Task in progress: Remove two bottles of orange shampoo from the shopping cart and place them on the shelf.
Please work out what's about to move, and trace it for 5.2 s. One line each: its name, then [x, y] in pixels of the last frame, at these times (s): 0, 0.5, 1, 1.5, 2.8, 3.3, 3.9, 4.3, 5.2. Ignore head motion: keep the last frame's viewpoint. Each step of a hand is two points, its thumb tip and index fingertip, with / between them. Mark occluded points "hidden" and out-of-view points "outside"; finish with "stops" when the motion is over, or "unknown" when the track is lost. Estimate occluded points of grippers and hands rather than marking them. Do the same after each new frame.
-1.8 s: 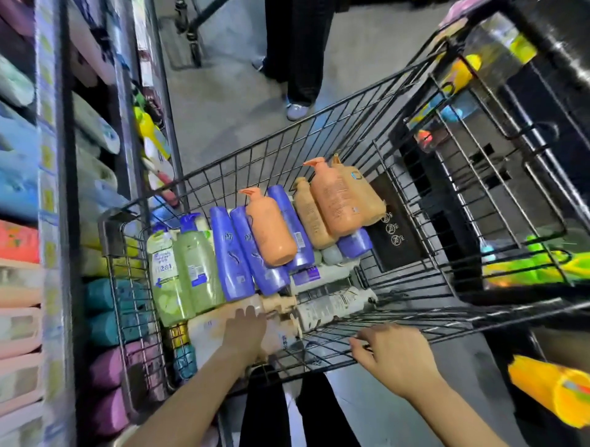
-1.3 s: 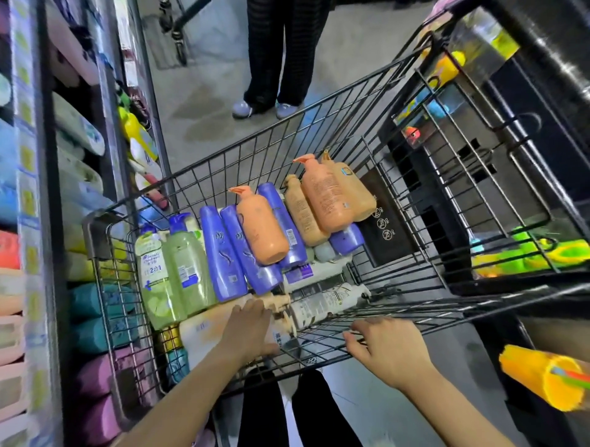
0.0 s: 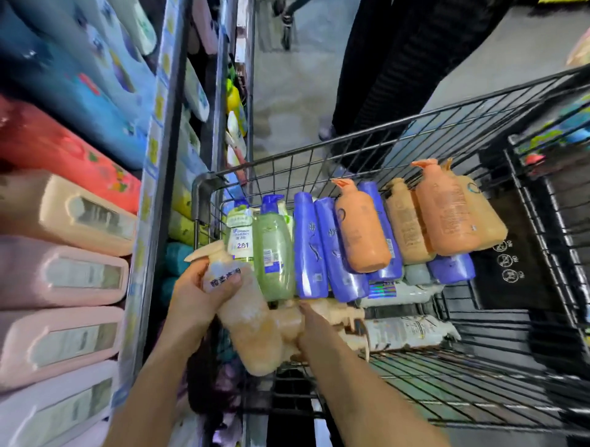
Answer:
pale orange pump shampoo bottle: [243, 313] [244, 323] outside hidden hidden hidden hidden hidden hidden
pale orange pump shampoo bottle: [304, 319] [318, 315] [488, 317] hidden hidden hidden hidden hidden hidden
left hand: [242, 277]/[234, 262] [245, 282]/[237, 267] [293, 320]/[278, 286] unknown
right hand: [294, 305]/[289, 315] [310, 303]/[343, 320] [470, 343]/[480, 245] unknown

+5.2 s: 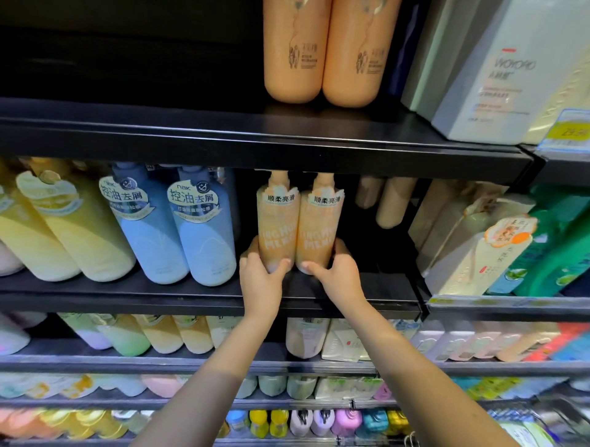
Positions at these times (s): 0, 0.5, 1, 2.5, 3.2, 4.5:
pale orange pump shampoo bottle: [277, 224] [267, 209] stops
pale orange pump shampoo bottle: [318, 227] [304, 211] stops
left hand: [288, 257]/[264, 243] [266, 245]/[264, 240] [287, 288]/[270, 272] outside outside outside
right hand: [301, 263]/[321, 245] [292, 246]/[313, 230] [318, 288]/[331, 273] outside outside outside

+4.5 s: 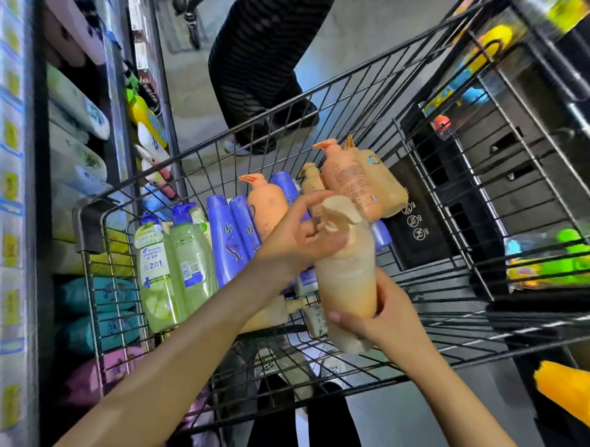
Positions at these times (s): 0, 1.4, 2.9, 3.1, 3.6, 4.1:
pale orange pump shampoo bottle: [346, 277] [359, 272] hidden hidden hidden hidden
pale orange pump shampoo bottle: [265, 315] [263, 330] hidden hidden hidden hidden
left hand: [345, 238]/[344, 204] [275, 347]/[256, 321] unknown
right hand: [331, 322]/[342, 277] [336, 297]/[353, 263] unknown

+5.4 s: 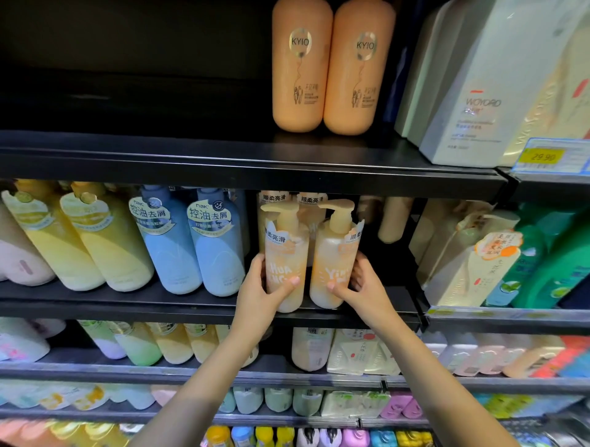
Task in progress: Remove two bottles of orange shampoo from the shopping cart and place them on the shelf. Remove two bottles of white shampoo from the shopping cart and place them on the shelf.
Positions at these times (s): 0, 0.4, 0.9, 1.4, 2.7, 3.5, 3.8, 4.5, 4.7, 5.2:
pale orange pump shampoo bottle: [333, 260] [332, 260] [326, 258] [312, 253] hidden hidden hidden hidden hidden hidden
pale orange pump shampoo bottle: [286, 262] [285, 260] [280, 256] [272, 253] hidden hidden hidden hidden hidden hidden
left hand: [300, 278]/[283, 257] [308, 280]/[264, 254] [295, 293]/[265, 270] [283, 291]/[256, 271] outside outside outside outside outside outside
right hand: [324, 286]/[342, 249] [316, 287]/[335, 255] [308, 295]/[330, 267] [295, 292]/[314, 268] outside outside outside outside outside outside

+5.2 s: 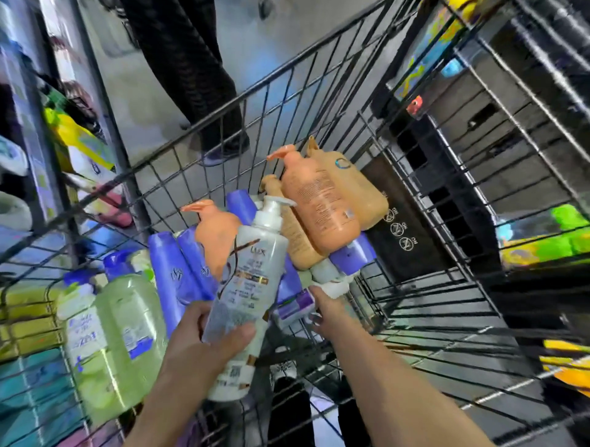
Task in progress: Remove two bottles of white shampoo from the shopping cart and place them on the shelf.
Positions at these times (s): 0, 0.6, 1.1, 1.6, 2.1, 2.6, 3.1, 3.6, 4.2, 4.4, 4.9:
white Lux pump shampoo bottle: [245, 309] [257, 317] [251, 392] hidden hidden hidden hidden hidden hidden hidden hidden
white Lux pump shampoo bottle: [309, 300] [323, 315] [346, 343] [566, 408] hidden hidden hidden hidden hidden hidden hidden
left hand: [252, 335]/[235, 313] [263, 342]/[243, 323] [275, 392]/[247, 356] unknown
right hand: [305, 289]/[308, 298] [309, 298]/[313, 311] [328, 317]/[328, 329] unknown

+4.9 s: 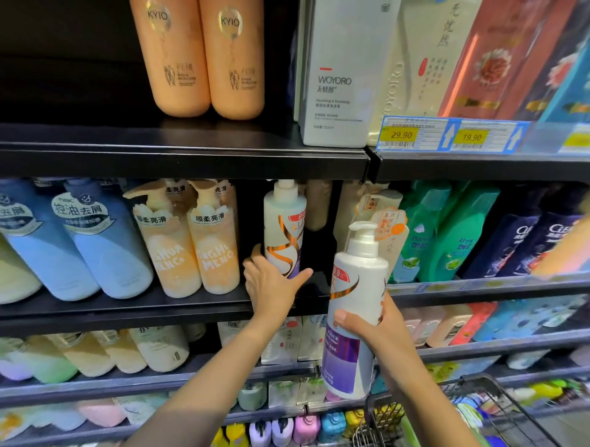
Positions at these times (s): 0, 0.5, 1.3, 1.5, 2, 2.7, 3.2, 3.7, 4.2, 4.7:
white Lux pump shampoo bottle: [284, 232] [280, 228] [251, 205] stops
white Lux pump shampoo bottle: [355, 318] [353, 315] [349, 317] [333, 295] [278, 244] [274, 238] [277, 240] [278, 239] [271, 237] [271, 235]
left hand: [308, 268]/[259, 251] [297, 264]/[260, 255] [296, 280]/[271, 262] [252, 315]/[246, 296] [194, 329]/[190, 304] [192, 337]/[189, 305] [191, 341]/[188, 308] [191, 342]/[189, 308] [191, 343]/[188, 308] [190, 347]/[189, 309]
right hand: [336, 321]/[343, 285] [337, 318]/[342, 286] [336, 323]/[338, 285] [316, 300]/[323, 267] [254, 252]/[275, 232] [248, 264]/[274, 240] [259, 276]/[280, 248] [250, 272]/[284, 245] [248, 274]/[275, 252] [248, 275]/[272, 257]

